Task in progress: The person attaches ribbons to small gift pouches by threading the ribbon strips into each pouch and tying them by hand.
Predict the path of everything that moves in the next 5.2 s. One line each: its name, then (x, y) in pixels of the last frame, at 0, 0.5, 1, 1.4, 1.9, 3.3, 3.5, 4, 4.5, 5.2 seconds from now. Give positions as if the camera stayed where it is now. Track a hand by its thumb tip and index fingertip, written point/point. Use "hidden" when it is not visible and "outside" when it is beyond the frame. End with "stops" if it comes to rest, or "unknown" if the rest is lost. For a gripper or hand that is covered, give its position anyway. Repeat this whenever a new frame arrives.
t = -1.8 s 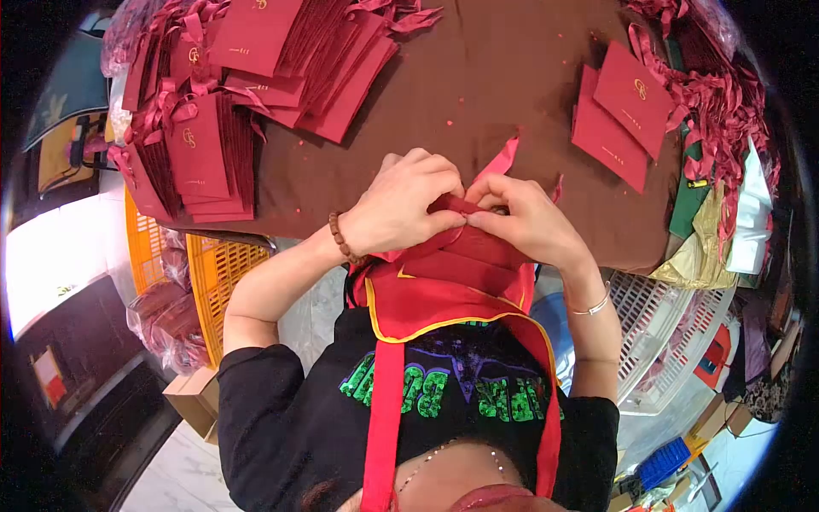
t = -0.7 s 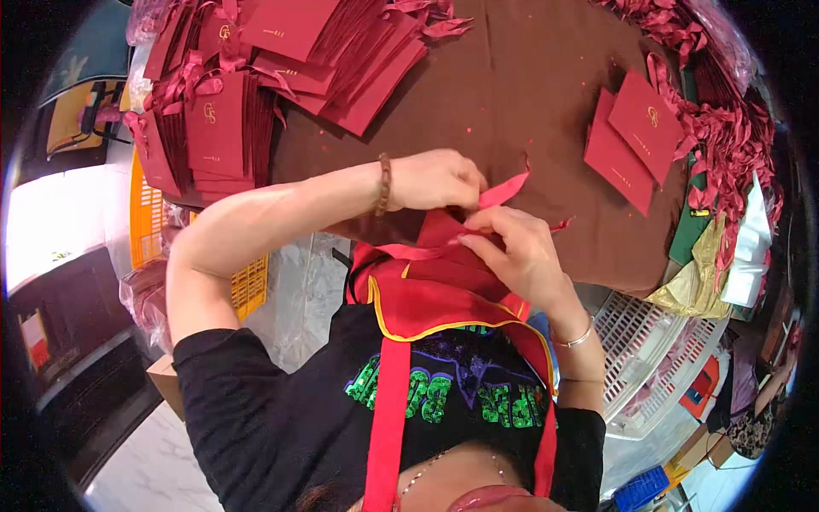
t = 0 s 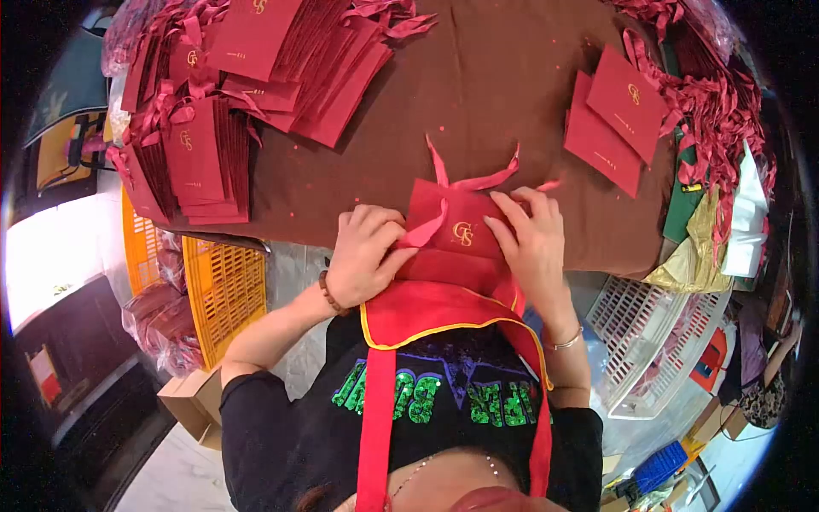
red paper gift pouch with gold logo: (458, 241) (458, 247) (439, 244) (444, 250) (464, 258) (446, 276) (448, 276) (419, 263) stops
red satin ribbon strip: (422, 230) (375, 232) (322, 195) (424, 203) (466, 236) (471, 236) (471, 236) (435, 270) (435, 274) (446, 268)
left hand: (409, 253)/(405, 236) (300, 263)/(306, 242) (272, 290)/(253, 168) (434, 230)/(437, 217) (463, 235)/(463, 232) (458, 258)/(456, 238) (458, 256)/(457, 246) (459, 236)/(460, 221) (458, 233)/(467, 204) (464, 162)/(476, 136)
right hand: (495, 221)/(501, 198) (501, 232)/(519, 214) (495, 247)/(505, 232) (489, 247)/(491, 237) (488, 246)/(488, 234) (476, 262)/(477, 246) (475, 262)/(476, 243) (460, 261)/(468, 242) (459, 265)/(468, 252) (467, 262)/(468, 251)

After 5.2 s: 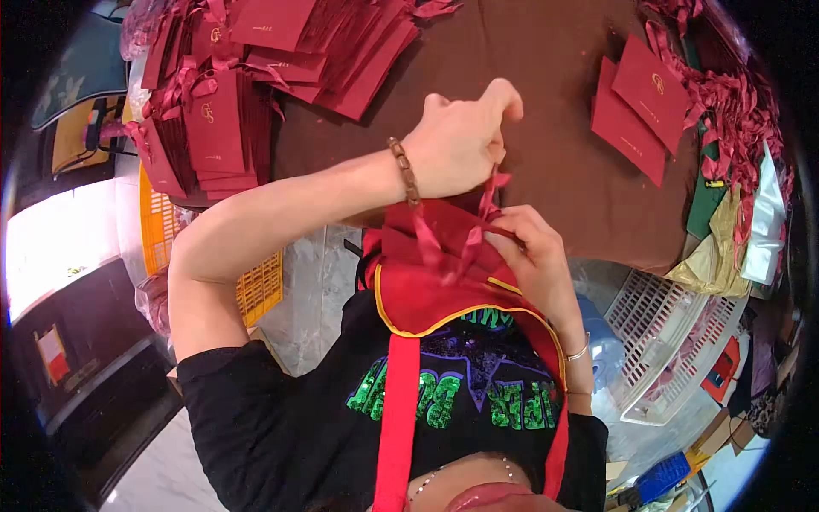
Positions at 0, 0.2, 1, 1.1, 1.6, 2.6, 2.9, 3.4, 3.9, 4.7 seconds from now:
red paper gift pouch with gold logo: (442, 241) (436, 236) (433, 238) (446, 221) (478, 210) outside stops
red satin ribbon strip: (471, 243) (468, 248) (490, 186) (501, 170) (542, 168) hidden hidden hidden hidden hidden
bunch of red satin ribbons: hidden hidden hidden hidden hidden hidden outside outside outside (498, 10)
red paper gift pouch with gold logo: (651, 92) (651, 92) (651, 92) (651, 92) (651, 92) (651, 92) (651, 92) (643, 91) (641, 95) (666, 81)
left hand: (492, 135)/(504, 109) (451, 133)/(445, 118) (495, 126)/(479, 125) (491, 108)/(492, 79) (448, 203)/(481, 130) outside outside (514, 25)/(525, 13) (525, 112)/(549, 108) (524, 80)/(531, 73)
right hand: (493, 240)/(494, 228) (495, 238)/(497, 228) (481, 244)/(490, 229) (494, 231)/(505, 214) (529, 181)/(540, 154) (527, 174)/(526, 158) (543, 176)/(539, 163) (658, 66)/(664, 44) (652, 73)/(659, 59) (712, 76)/(715, 77)

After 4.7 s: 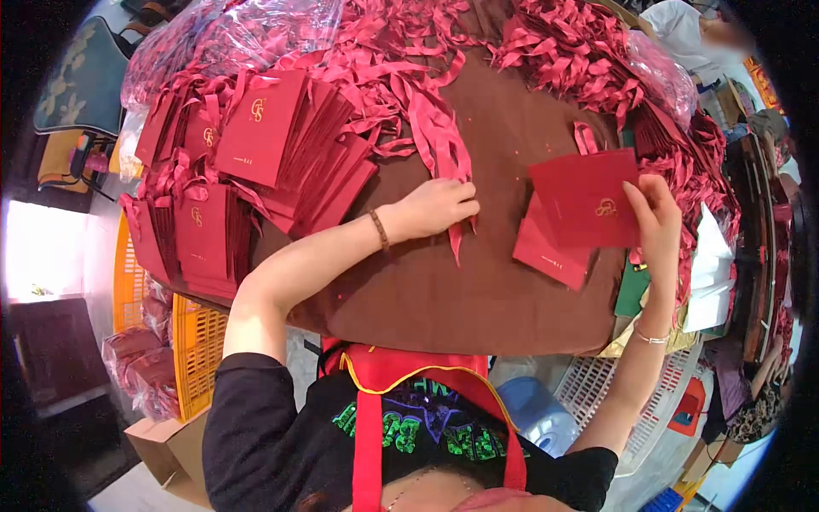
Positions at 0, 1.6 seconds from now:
red paper gift pouch with gold logo: (586, 200) (433, 339)
left hand: (462, 214)/(469, 206) (445, 20)/(458, 10)
right hand: (629, 189)/(633, 188) (447, 309)/(441, 298)

